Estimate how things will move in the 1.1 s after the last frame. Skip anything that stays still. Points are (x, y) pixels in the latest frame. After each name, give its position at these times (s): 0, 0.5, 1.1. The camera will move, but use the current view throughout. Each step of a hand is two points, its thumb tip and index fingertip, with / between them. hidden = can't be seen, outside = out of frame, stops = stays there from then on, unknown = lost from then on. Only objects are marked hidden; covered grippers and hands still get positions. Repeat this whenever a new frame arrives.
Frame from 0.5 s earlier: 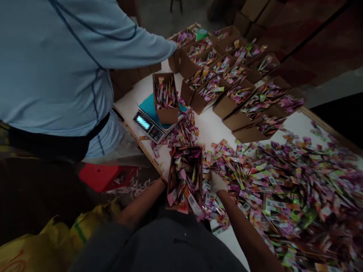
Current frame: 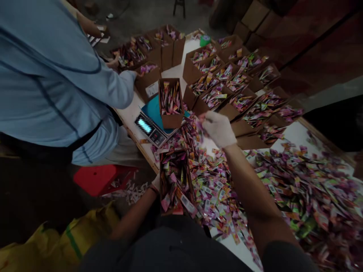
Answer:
open cardboard box of colorful snack packets: hidden (185, 179) (205, 167)
right hand: (198, 120)/(196, 121) (198, 160)/(195, 154) (220, 182)/(225, 173)

